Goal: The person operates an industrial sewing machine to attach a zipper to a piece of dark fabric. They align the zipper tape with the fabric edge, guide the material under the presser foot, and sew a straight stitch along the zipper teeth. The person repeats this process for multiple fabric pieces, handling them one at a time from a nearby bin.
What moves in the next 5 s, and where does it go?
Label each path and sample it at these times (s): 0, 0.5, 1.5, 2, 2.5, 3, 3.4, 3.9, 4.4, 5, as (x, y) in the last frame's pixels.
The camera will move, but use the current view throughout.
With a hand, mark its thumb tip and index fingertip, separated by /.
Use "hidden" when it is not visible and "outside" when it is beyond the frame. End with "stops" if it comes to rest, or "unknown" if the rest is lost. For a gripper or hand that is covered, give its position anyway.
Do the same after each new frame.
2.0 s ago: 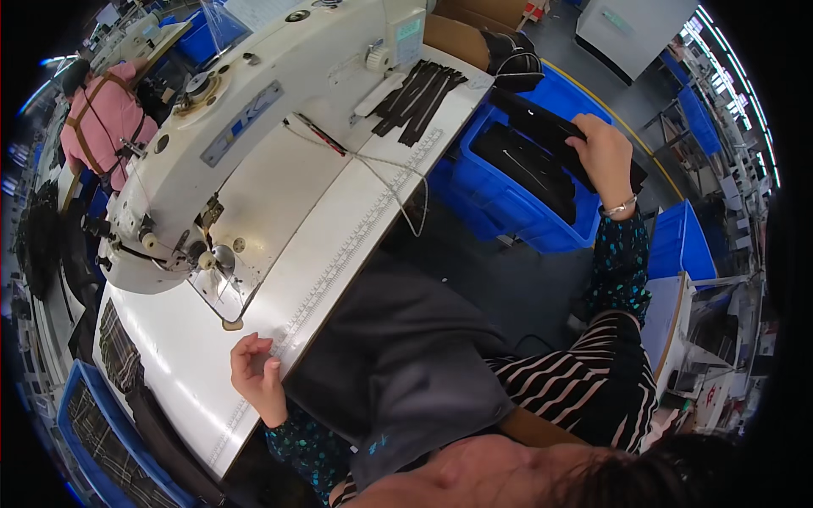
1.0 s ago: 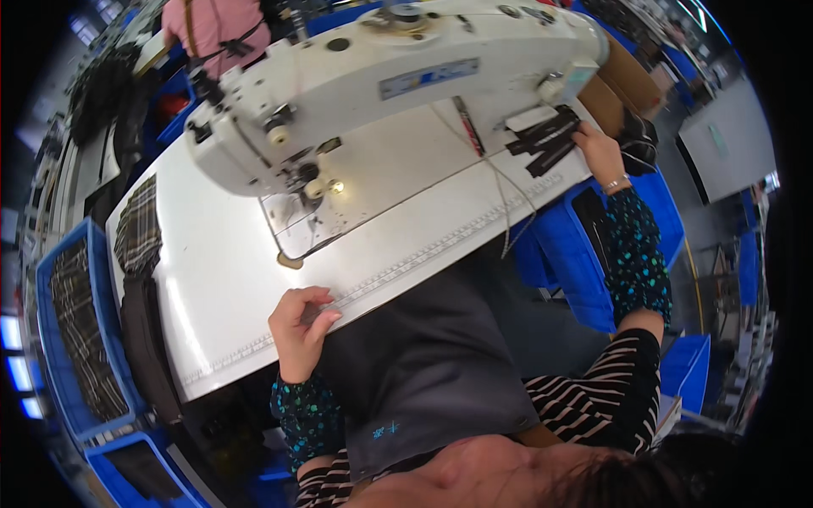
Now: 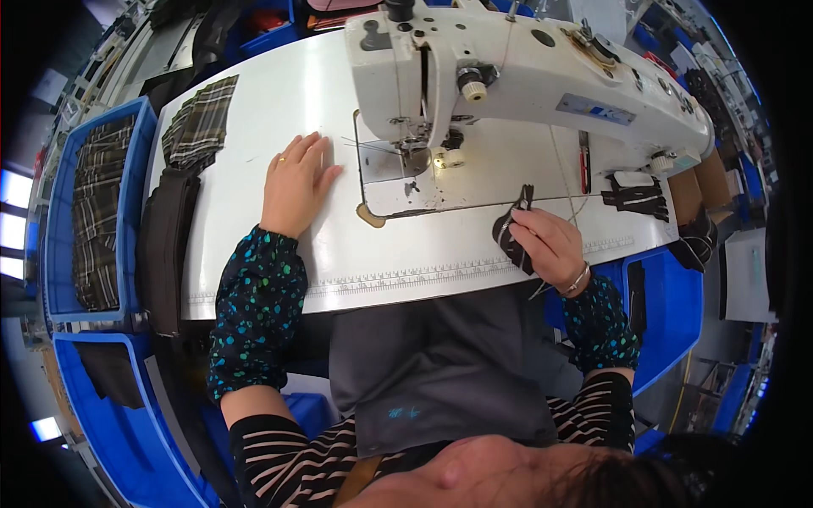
dark brown zipper with metal teeth: (511, 236) (444, 300) (438, 250) (442, 244) (441, 245) (462, 268) (459, 238) (457, 228) (457, 239) (454, 234)
dark brown zipper with metal teeth: (520, 226) (571, 243) (627, 221) stops
olive plaid fabric piece: hidden hidden hidden (211, 113) (218, 112) (422, 252) (430, 236) (425, 228) (426, 245) (430, 240)
left hand: (334, 167)/(322, 139) (459, 282)/(457, 285) (390, 247)/(390, 220) (215, 132)/(209, 135) (200, 147)/(204, 137) (381, 280)/(383, 254) (392, 253)/(387, 245) (391, 228)/(398, 212) (389, 230)/(408, 197) (401, 233)/(412, 191)
right hand: (522, 240)/(516, 225) (567, 256)/(565, 239) (453, 236)/(442, 225) (450, 224)/(440, 213) (451, 228)/(442, 214) (446, 251)/(441, 243) (431, 218)/(426, 198) (446, 196)/(432, 179) (441, 223)/(417, 206) (453, 207)/(431, 195)

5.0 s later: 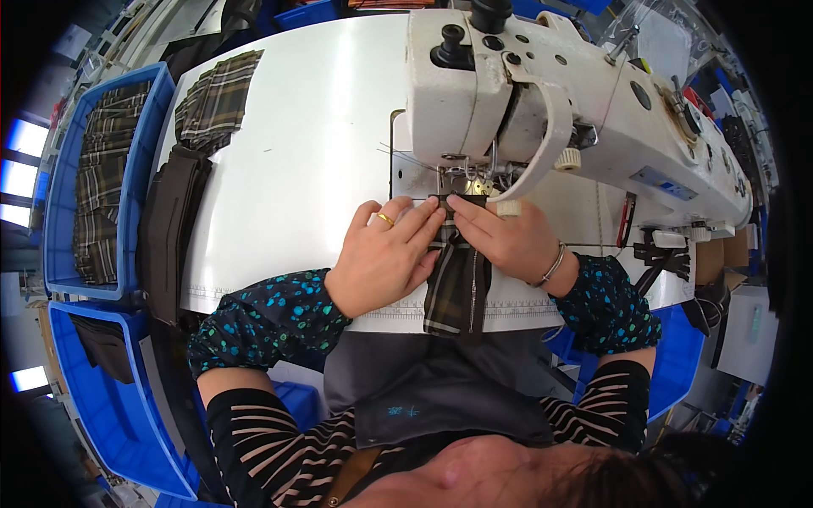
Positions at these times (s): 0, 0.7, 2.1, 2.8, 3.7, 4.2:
dark brown zipper with metal teeth: (478, 264) (475, 245) hidden (461, 269) (448, 255) (449, 251)
olive plaid fabric piece: (451, 267) (448, 248) (464, 242) (466, 245) (475, 252) (475, 253)
left hand: (422, 254)/(441, 212) (417, 226)/(437, 188) (440, 233)/(441, 189) (442, 251)/(438, 199) (428, 252)/(437, 193) (425, 256)/(444, 202)
right hand: (481, 234)/(460, 218) (476, 207)/(461, 196) (455, 340)/(450, 304) (474, 251)/(469, 238) (471, 236)/(447, 217) (472, 240)/(451, 216)

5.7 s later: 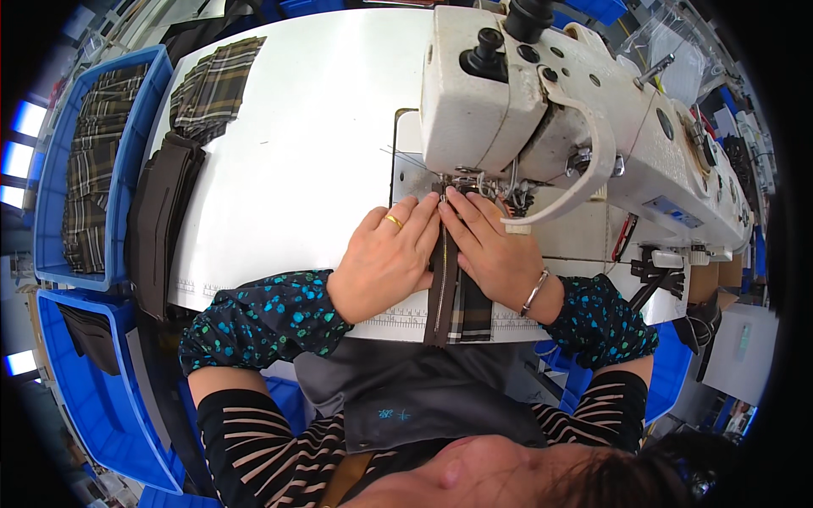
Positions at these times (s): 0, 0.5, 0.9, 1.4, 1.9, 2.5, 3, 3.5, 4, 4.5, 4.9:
dark brown zipper with metal teeth: (443, 260) (451, 257) (449, 253) (446, 238) (445, 240) (445, 244) (446, 247) (447, 253) (451, 245) (449, 249) (447, 242)
olive plaid fabric piece: (469, 269) (474, 267) (475, 265) (476, 243) (476, 244) (475, 240) (473, 256) (474, 258) (474, 256) (475, 253) (474, 247)
left hand: (426, 269)/(435, 210) (432, 262)/(443, 202) (426, 262)/(442, 202) (420, 306)/(443, 278) (425, 320)/(448, 297) (422, 323)/(447, 298) (422, 335)/(448, 301) (427, 334)/(445, 303) (438, 343)/(445, 310) (171, 232)/(161, 227) (167, 232)/(164, 222)
right hand: (464, 259)/(443, 206) (475, 253)/(456, 202) (469, 247)/(453, 198) (456, 337)/(448, 313) (454, 338)/(446, 324) (456, 305)/(462, 277) (441, 268)/(445, 213) (445, 271)/(448, 213) (448, 287)/(449, 212) (447, 285)/(451, 207) (449, 278)/(452, 204)

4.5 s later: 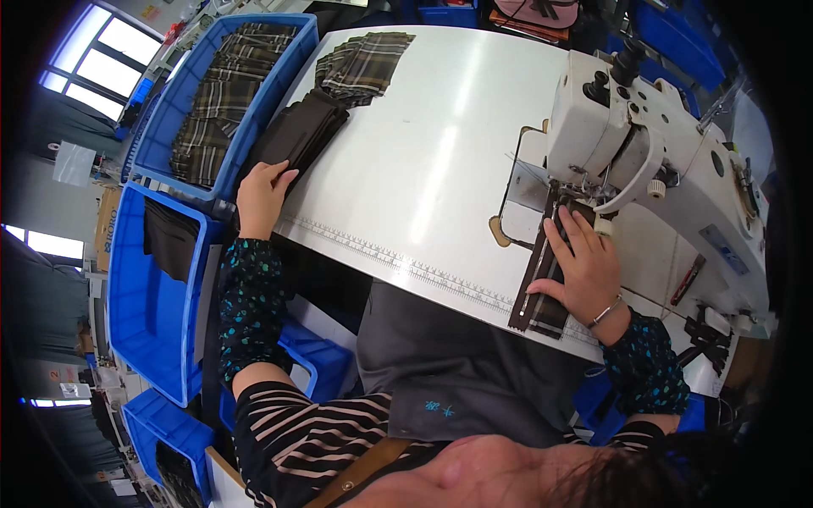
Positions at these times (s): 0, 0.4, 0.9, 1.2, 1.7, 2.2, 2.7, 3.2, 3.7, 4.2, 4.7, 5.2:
dark brown zipper with metal teeth: (540, 258) (540, 252) (537, 254) (530, 263) (526, 272) (534, 265) (533, 263) (538, 260) stops
olive plaid fabric piece: (560, 268) (561, 263) (556, 268) (546, 313) (545, 315) (550, 317) (548, 318) (552, 319) (552, 320) (552, 322) (562, 290) (557, 306)
dark fabric panel with a slit: (299, 137) (298, 137) (355, 189) (499, 268) (488, 284) (493, 281) (492, 274) (503, 252) stops
left hand: (294, 172)/(284, 165) (289, 171)/(288, 162) (370, 204)/(380, 165) (517, 305)/(541, 270) (523, 245)/(544, 218) (525, 241)/(551, 206) (524, 223)/(542, 197) (537, 204)/(542, 188) (527, 245)/(542, 214) (524, 236)/(547, 212) stops
right hand: (529, 290)/(551, 221) (532, 285)/(552, 219) (526, 286)/(547, 220) (529, 281)/(552, 244) (532, 282)/(550, 245) (532, 286)/(551, 237) (528, 286)/(550, 238) (526, 290)/(549, 232) (527, 290)/(549, 233) (529, 292)/(550, 236) (559, 264)/(567, 242) (540, 265)/(557, 227)

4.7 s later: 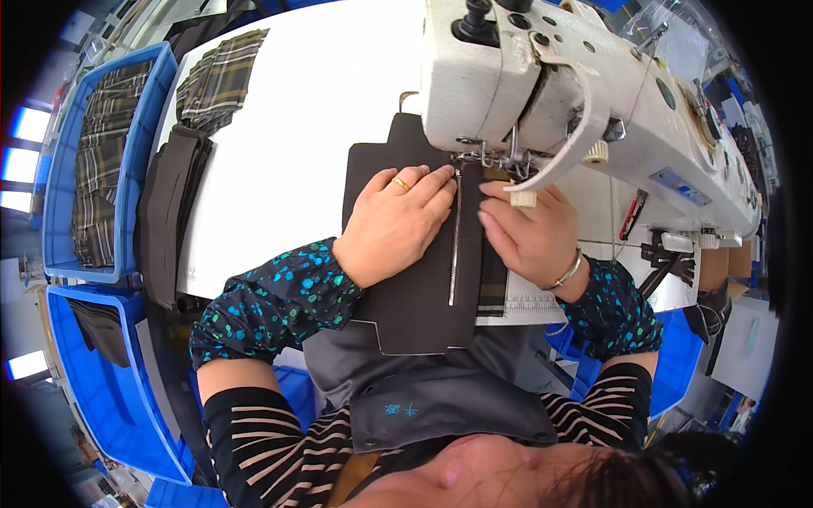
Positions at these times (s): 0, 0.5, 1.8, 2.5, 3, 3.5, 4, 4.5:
olive plaid fabric piece: (493, 260) (492, 279) (493, 237) (494, 242) (495, 240) (494, 241) (495, 242) (496, 289)
left hand: (440, 214)/(451, 184) (439, 215)/(449, 187) (426, 328)/(448, 289) (415, 298)/(433, 277) (421, 327)/(447, 295) (426, 331)/(458, 305) (453, 349)/(455, 307) (444, 325)/(455, 299)
right hand: (481, 233)/(484, 208) (461, 240)/(468, 195) (499, 315)/(508, 305) (475, 319)/(464, 302) (473, 322)/(473, 313) (471, 330)/(488, 335) (471, 337)/(493, 337) (464, 277)/(458, 214)

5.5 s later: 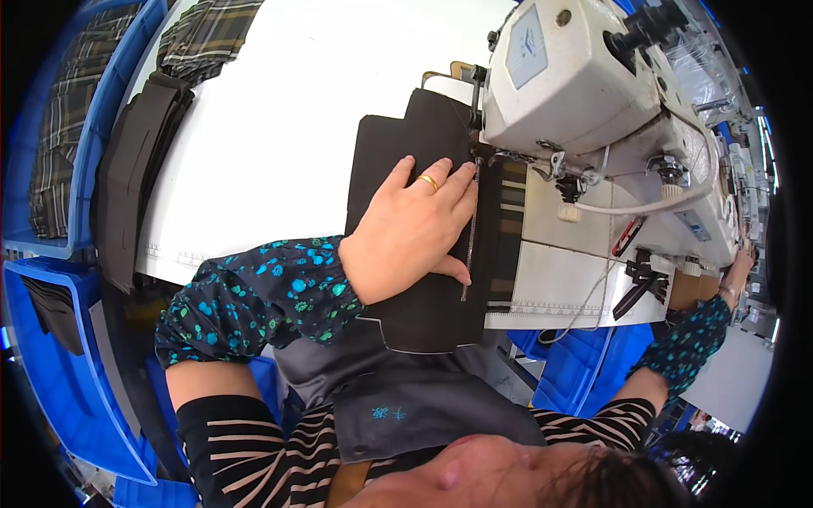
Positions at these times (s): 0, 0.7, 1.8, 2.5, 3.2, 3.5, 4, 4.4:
dark brown zipper with metal teeth: (473, 230) (475, 231) (479, 236) (469, 222) (459, 223) stops
olive plaid fabric piece: (507, 234) (508, 232) (513, 233) (505, 234) (494, 265) (493, 265) (496, 242) (495, 244)
left hand: (458, 272)/(472, 181) (459, 267)/(471, 181) (464, 264)/(476, 180) (453, 264)/(466, 177) (446, 268)/(458, 176) stops
right hand: (742, 236)/(739, 236) (718, 262)/(712, 245) (721, 263)/(718, 250) (713, 258)/(711, 257) (466, 229)/(477, 184) (466, 230)/(477, 187) (531, 165)/(535, 161) (543, 157)/(539, 146)

